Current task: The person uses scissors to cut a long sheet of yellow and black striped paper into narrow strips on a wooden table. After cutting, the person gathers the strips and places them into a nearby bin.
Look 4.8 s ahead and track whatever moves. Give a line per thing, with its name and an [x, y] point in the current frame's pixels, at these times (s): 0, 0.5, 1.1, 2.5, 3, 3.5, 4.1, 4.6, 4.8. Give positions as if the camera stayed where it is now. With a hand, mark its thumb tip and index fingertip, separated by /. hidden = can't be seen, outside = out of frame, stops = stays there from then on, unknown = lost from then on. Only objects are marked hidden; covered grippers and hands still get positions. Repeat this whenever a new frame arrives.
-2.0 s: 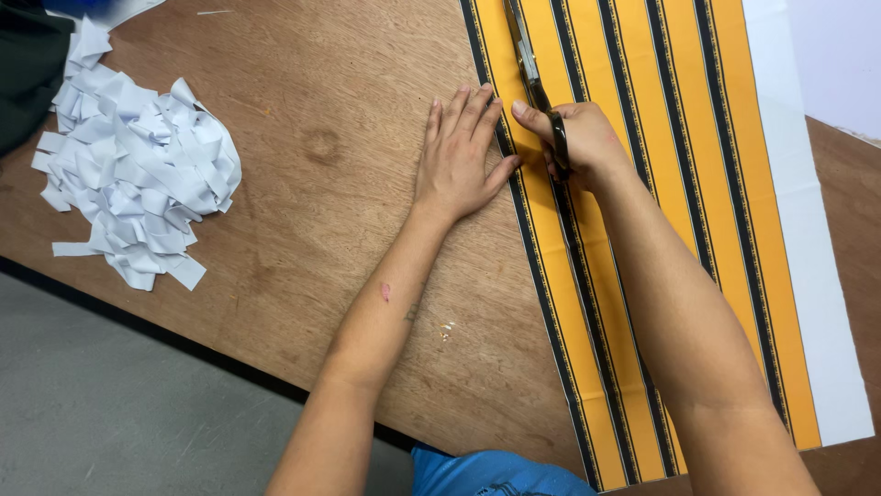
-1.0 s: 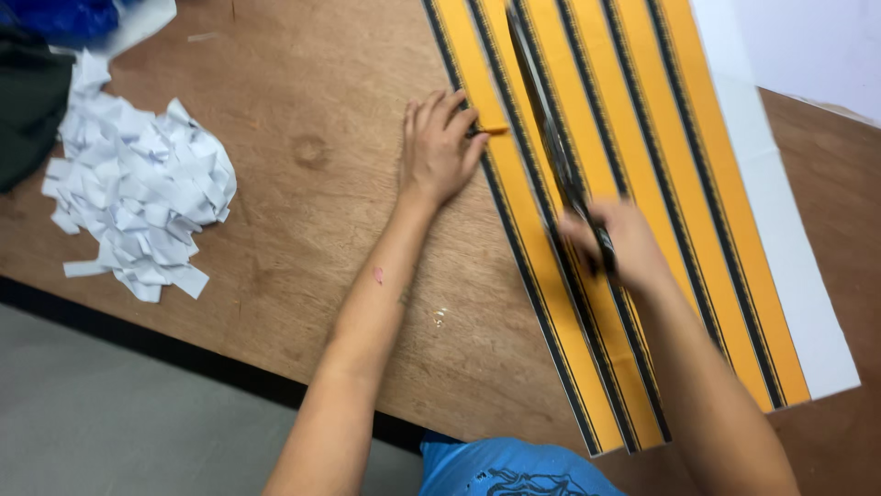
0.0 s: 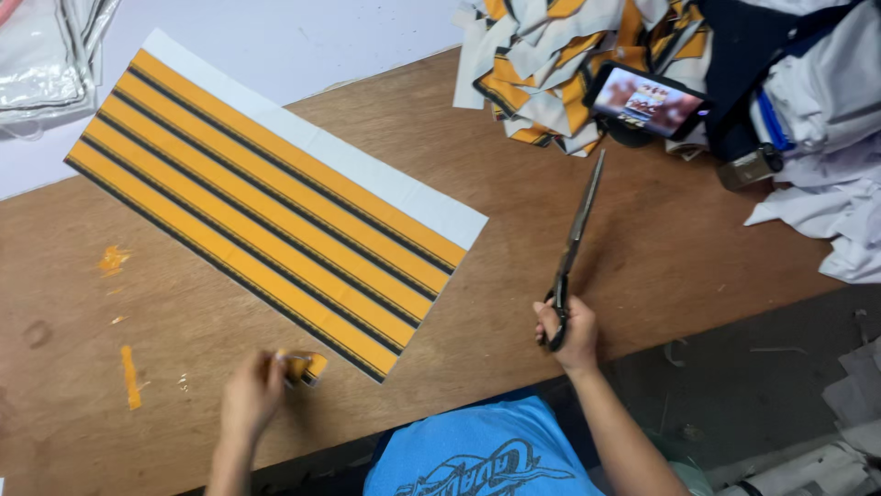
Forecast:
large black-handled scissors: [570, 259] [572, 256] [554, 261] [442, 417] [449, 418] [414, 395] [411, 395] [372, 371] [385, 369]
yellow and black striped sheet with white border: [282, 200] [282, 200] [302, 215] [360, 261] stops
left hand: [285, 360]/[279, 363] [435, 220]/[419, 178] [380, 366]/[335, 332] [360, 406]/[316, 368] [361, 405]/[318, 367] [361, 405]/[314, 368] stops
right hand: [539, 304]/[544, 312] [544, 303]/[547, 312] [530, 312]/[536, 315] [464, 475]/[483, 470] [470, 477]/[494, 480] [433, 445]/[459, 447] [429, 449]/[456, 450] [390, 415]/[416, 422] [401, 416]/[426, 420]

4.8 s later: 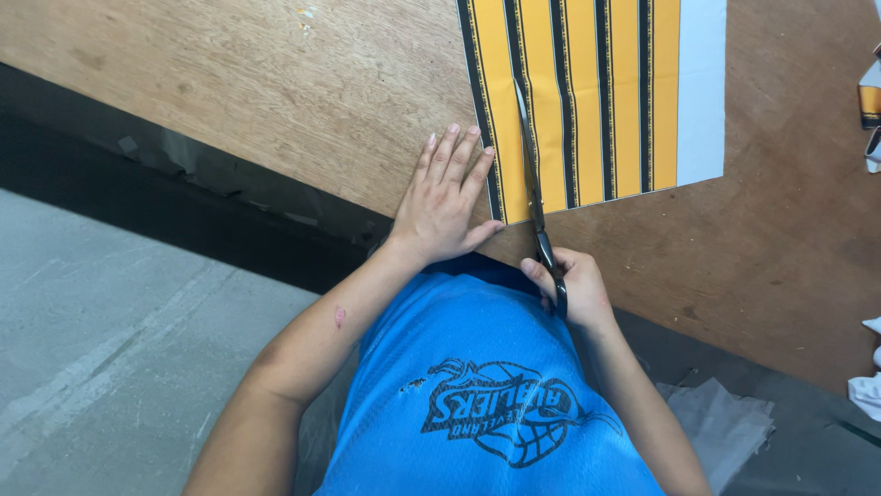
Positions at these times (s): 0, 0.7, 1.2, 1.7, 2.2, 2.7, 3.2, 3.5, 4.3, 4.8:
large black-handled scissors: [537, 207] [531, 152] [531, 154] [526, 108] [524, 118] [518, 55] [518, 34] outside outside outside
left hand: [498, 225]/[487, 147] [498, 224]/[484, 144] [500, 143]/[488, 71] [480, 69]/outside [481, 68]/outside [480, 68]/outside [479, 67]/outside [479, 64]/outside [479, 67]/outside outside
right hand: [525, 262]/[540, 281] [528, 209]/[536, 236] [533, 209]/[541, 238] [523, 170]/[534, 202] [513, 178]/[529, 202] [510, 117]/[523, 150] [513, 94]/[525, 128] [506, 38]/[518, 81] outside/[510, 26] outside/[509, 16]

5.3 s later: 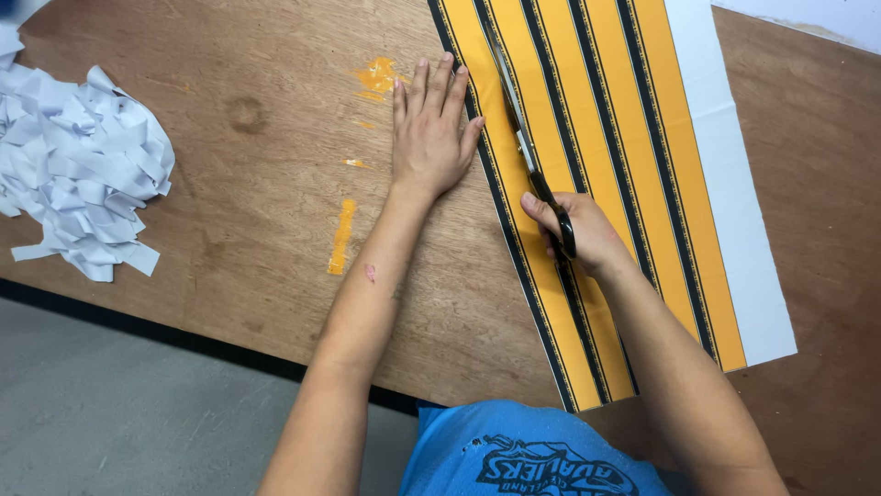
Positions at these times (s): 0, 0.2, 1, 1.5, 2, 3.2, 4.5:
large black-handled scissors: [527, 152] [526, 153] [514, 105] [510, 99] [497, 61] [483, 14] outside
left hand: [480, 119]/[461, 69] [481, 117]/[460, 68] [480, 119]/[459, 68] [479, 119]/[457, 66] [479, 119]/[457, 68] outside outside
right hand: [524, 198]/[546, 232] [515, 205]/[545, 233] [507, 146]/[533, 182] [501, 145]/[530, 181] [492, 101]/[519, 140] [475, 59]/[507, 100] [463, 39]/[498, 75]

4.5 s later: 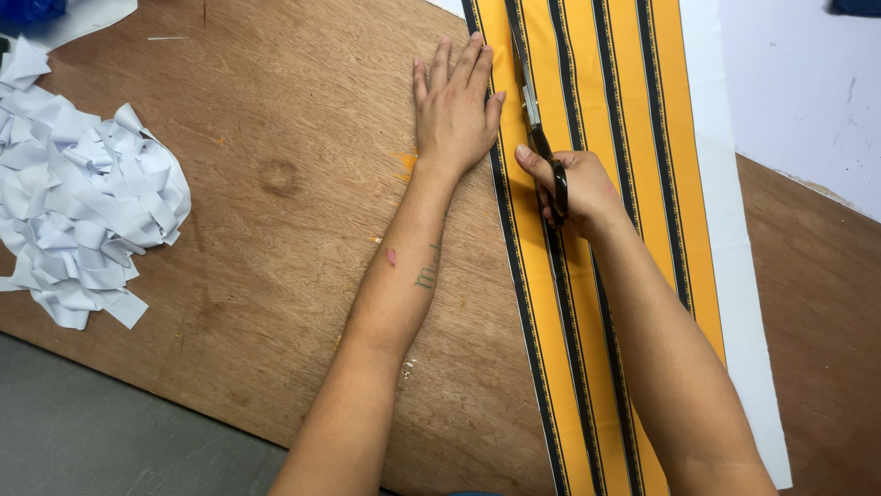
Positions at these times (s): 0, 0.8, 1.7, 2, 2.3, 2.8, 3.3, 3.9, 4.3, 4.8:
large black-handled scissors: [533, 110] [529, 81] outside outside outside outside outside outside outside outside
yellow and black striped sheet with white border: [622, 231] [622, 231] [622, 231] [622, 231] [622, 231] [622, 231] [670, 298] outside stops
narrow yellow and black strip: [529, 245] [529, 245] [533, 367] [510, 426] [582, 445] hidden hidden hidden hidden hidden
left hand: [498, 94]/[485, 46] [498, 94]/[484, 47] [558, 453]/[559, 444] [533, 491]/[537, 483] outside/[683, 495] outside [628, 488]/[621, 436] outside/[582, 487] outside/[579, 487] outside/[574, 486]
right hand: [516, 150]/[543, 187] [509, 113]/[538, 155] outside outside outside outside outside outside outside outside

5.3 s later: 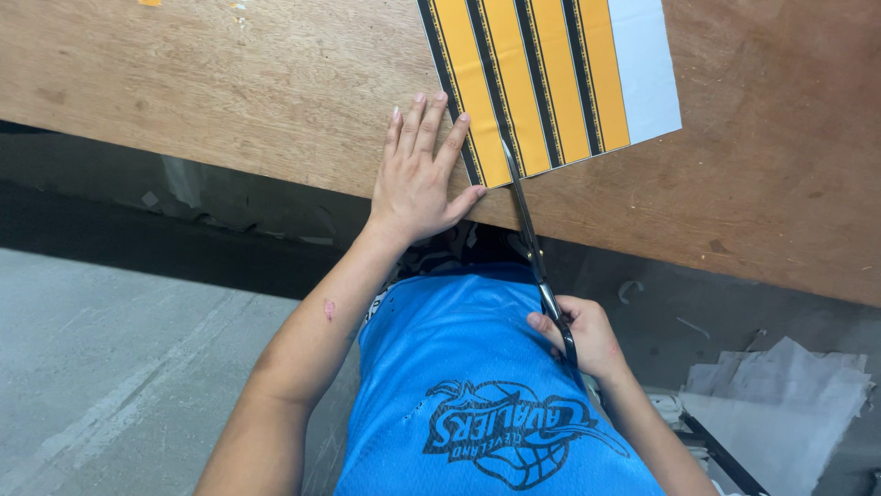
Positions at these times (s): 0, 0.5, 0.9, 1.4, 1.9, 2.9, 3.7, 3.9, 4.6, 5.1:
large black-handled scissors: [537, 259] [525, 213] [523, 205] [524, 205] [514, 169] [504, 127] [491, 75] [490, 69] [480, 23] [477, 12]
left hand: [482, 189]/[464, 115] [482, 189]/[459, 111] [479, 191]/[457, 113] [478, 190]/[456, 111] [478, 193]/[454, 112] [475, 188]/[452, 109] [440, 42]/outside stops
right hand: [531, 319]/[549, 334] [527, 276]/[539, 292] [530, 272]/[541, 289] [523, 262]/[537, 283] [508, 223]/[522, 248] [497, 177]/[514, 204] [495, 134]/[511, 171] [490, 132]/[509, 166] [477, 81]/[496, 121] [472, 77]/[495, 112]

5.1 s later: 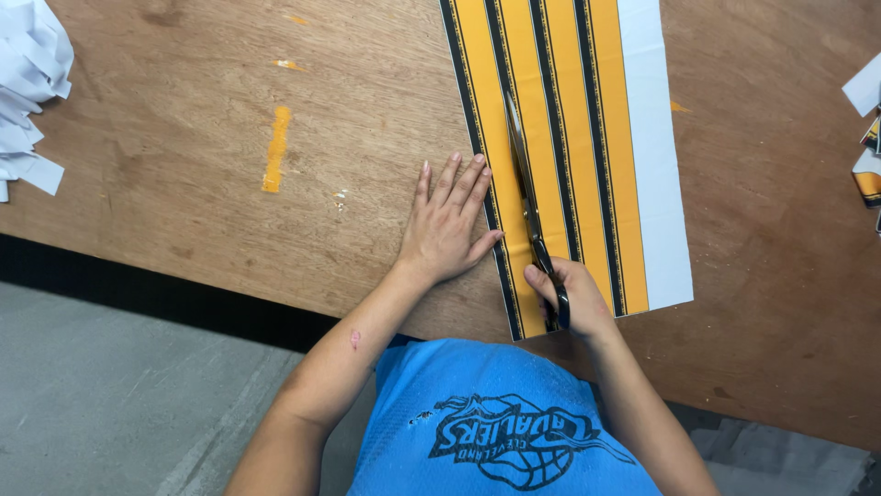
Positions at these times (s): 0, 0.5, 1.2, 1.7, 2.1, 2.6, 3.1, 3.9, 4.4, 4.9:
large black-handled scissors: [531, 214] [524, 171] [518, 135] [516, 129] [510, 90] [507, 88] [497, 24] [492, 0] outside outside
left hand: [499, 234]/[483, 169] [498, 231]/[482, 167] [497, 234]/[481, 171] [494, 210]/[481, 149] [461, 20]/outside [458, 24]/outside [458, 23]/outside outside outside outside
right hand: [525, 268]/[540, 291] [519, 223]/[532, 251] [517, 183]/[530, 217] [510, 180]/[524, 211] [505, 140]/[523, 179] [492, 136]/[515, 169] [492, 75]/[511, 118] [483, 52]/[506, 96] [471, 28]/[495, 72] outside/[497, 49]

